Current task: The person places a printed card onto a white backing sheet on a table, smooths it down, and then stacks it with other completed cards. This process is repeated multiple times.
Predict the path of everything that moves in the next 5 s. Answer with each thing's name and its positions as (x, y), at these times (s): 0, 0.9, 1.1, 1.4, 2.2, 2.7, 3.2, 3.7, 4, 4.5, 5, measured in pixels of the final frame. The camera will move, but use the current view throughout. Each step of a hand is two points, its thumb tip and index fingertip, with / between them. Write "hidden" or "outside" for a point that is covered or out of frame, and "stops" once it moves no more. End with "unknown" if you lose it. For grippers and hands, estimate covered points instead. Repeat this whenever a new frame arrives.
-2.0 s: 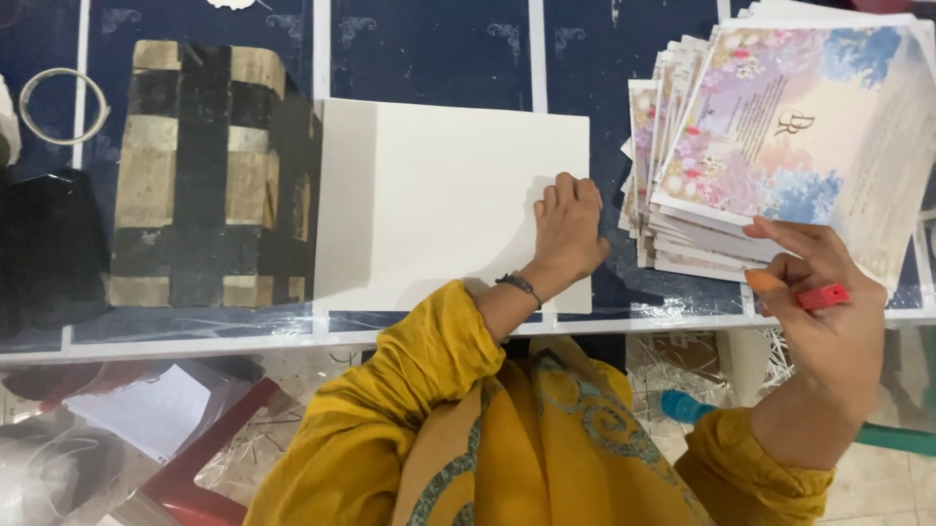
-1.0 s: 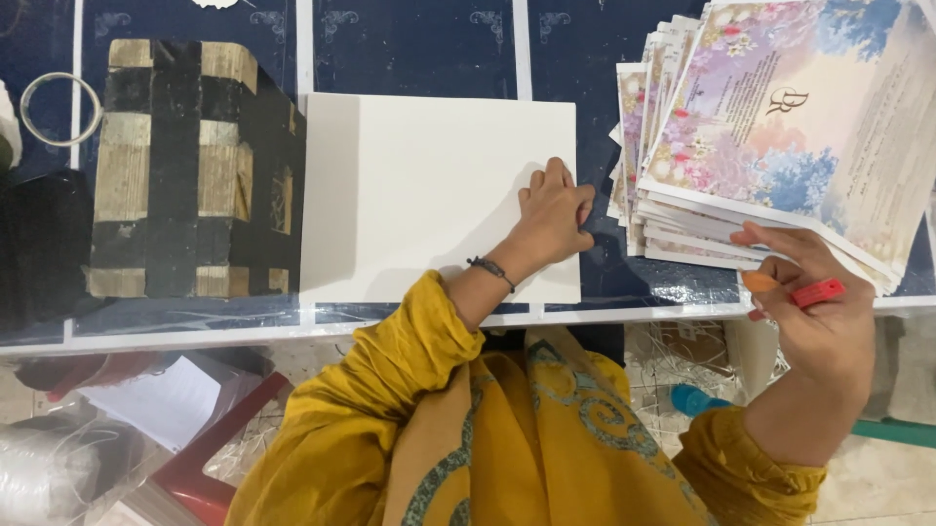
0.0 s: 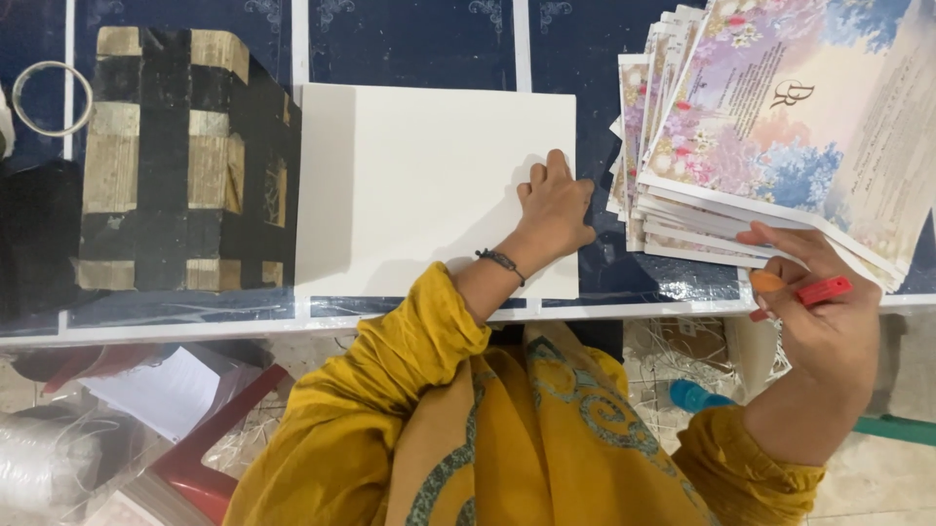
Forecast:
red utility knife: (813, 292) (811, 295) (802, 291) (760, 280) (445, 211) (443, 208) (497, 283) (484, 147) (482, 138) (494, 321) (504, 282)
floral printed card: (437, 191) (435, 192) (434, 192) (443, 198) (378, 189) (368, 196) (364, 192) (372, 194) (370, 190) (370, 197) (378, 179)
left hand: (587, 234)/(581, 217) (586, 221)/(577, 216) (586, 220)/(573, 219) (588, 232)/(580, 223) (363, 260)/(329, 195) (393, 197)/(383, 162) (412, 206)/(403, 157) (407, 206)/(402, 160) (405, 207)/(401, 161) (408, 225)/(403, 167) (393, 292)/(402, 254)
right hand: (759, 274)/(759, 232) (761, 274)/(758, 235) (753, 274)/(751, 231) (707, 262)/(701, 223) (390, 211)/(395, 160) (400, 210)/(390, 168) (463, 291)/(433, 255) (457, 134)/(432, 113) (460, 138)/(432, 109) (459, 324)/(432, 301) (480, 293)/(482, 279)

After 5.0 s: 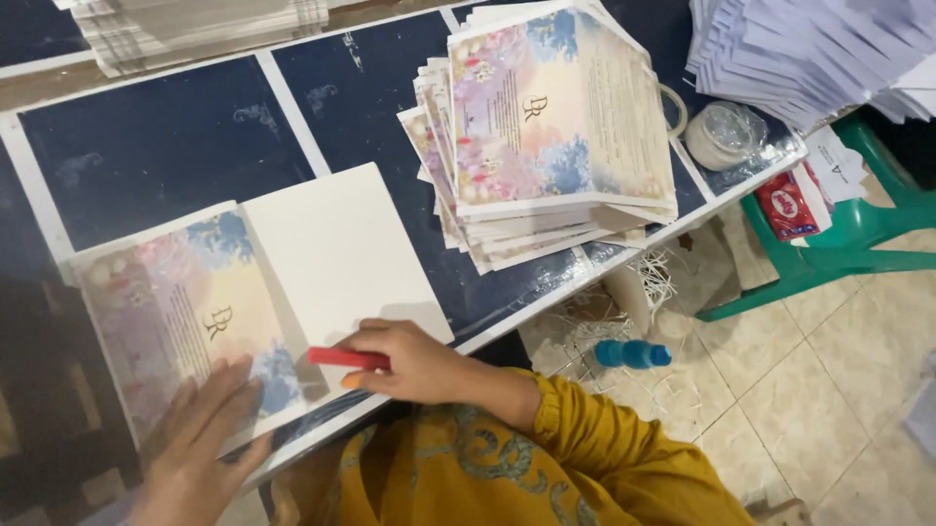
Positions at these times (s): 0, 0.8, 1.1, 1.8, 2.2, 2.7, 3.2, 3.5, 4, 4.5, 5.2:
red utility knife: (366, 361) (569, 247) (640, 155) (611, 217) (479, 267) (281, 332) (277, 333) (292, 330) (297, 226) (381, 403) (647, 201)
floral printed card: (190, 329) (384, 153) (560, 86) (520, 111) (447, 155) stops
floral printed card: (344, 263) (344, 263) (344, 263) (344, 263) (265, 312) (232, 325) (226, 333) (222, 331) (229, 331) (215, 338) (494, 123)
left hand: (264, 427)/(252, 388) (501, 314)/(497, 278) (396, 238)/(393, 247) (415, 292)/(402, 275) (357, 300)/(352, 254) (163, 388)/(136, 359) (208, 349)/(194, 318) (241, 337)/(218, 298) (255, 343)/(224, 299) (299, 439)/(280, 362) (588, 261)/(593, 253)
right hand: (345, 384)/(345, 368) (543, 222)/(548, 178) (650, 157)/(640, 121) (579, 228)/(581, 187) (454, 286)/(449, 267) (229, 362)/(215, 310) (234, 353)/(211, 317) (300, 337)/(244, 323) (262, 231)/(232, 212) (375, 410)/(345, 393) (596, 179)/(616, 172)

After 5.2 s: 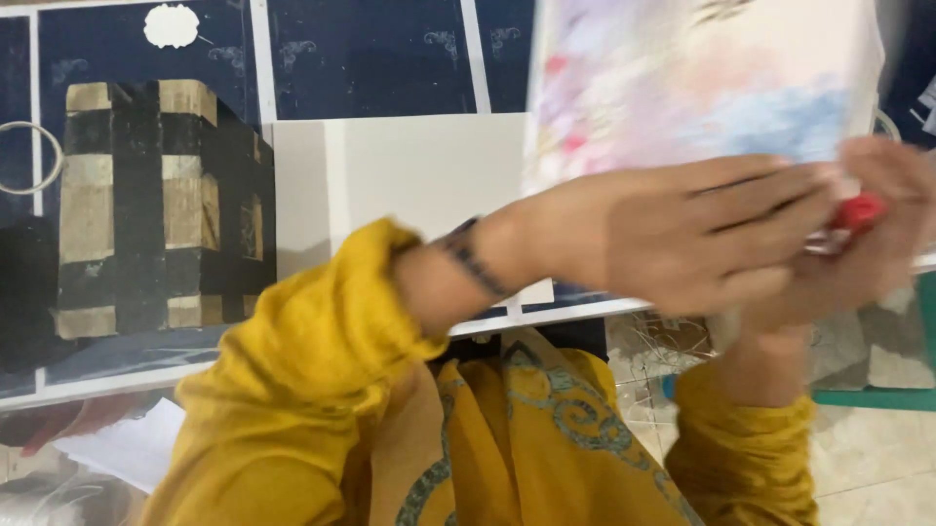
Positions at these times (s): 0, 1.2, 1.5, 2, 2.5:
red utility knife: (856, 215) (573, 237) (429, 235) (406, 238) (438, 208)
floral printed card: (409, 197) (365, 225) (333, 216) (296, 227) (306, 225)
left hand: (767, 250)/(780, 241) (447, 236)/(460, 202) (322, 260)/(327, 217) (348, 223)/(353, 195) (415, 265)/(365, 192)
right hand: (798, 176)/(830, 173) (545, 245)/(549, 216) (383, 244)/(382, 189) (359, 237)/(358, 211) (441, 223)/(422, 187)

